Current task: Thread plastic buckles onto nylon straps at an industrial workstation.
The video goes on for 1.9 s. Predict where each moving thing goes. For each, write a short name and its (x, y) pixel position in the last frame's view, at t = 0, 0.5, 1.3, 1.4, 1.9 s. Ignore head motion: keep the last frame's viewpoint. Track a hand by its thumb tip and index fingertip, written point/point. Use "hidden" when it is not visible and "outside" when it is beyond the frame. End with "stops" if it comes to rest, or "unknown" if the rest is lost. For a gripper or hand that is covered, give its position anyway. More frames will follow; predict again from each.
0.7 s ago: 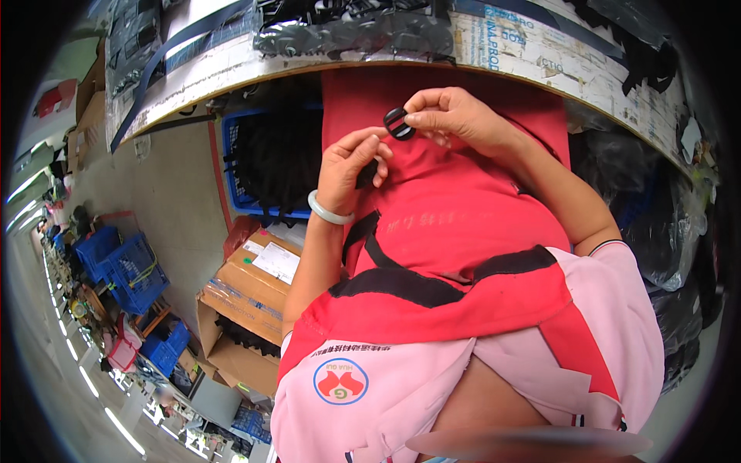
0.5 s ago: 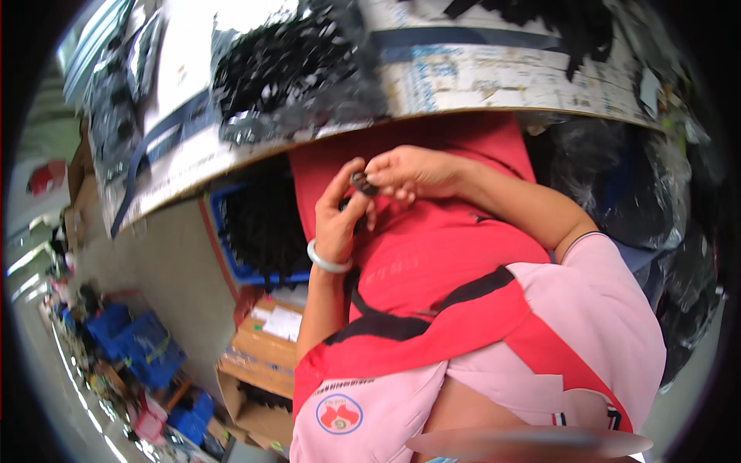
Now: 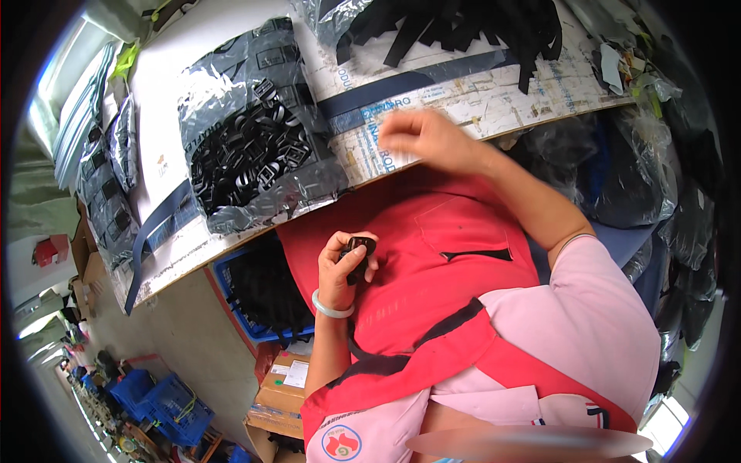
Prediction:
black plastic buckle: (361, 245) (362, 234) (362, 234) (362, 233) (357, 229)
bundle of black nylon straps: (457, 23) (469, 12) (442, 62) stops
left hand: (364, 248)/(362, 246) (363, 235)/(366, 228) (363, 237)/(369, 235) (363, 238)/(368, 238) (350, 234)/(362, 240)
right hand: (388, 150)/(389, 149) outside (412, 114)/(380, 85) (415, 117)/(380, 83) (367, 128)/(353, 130)

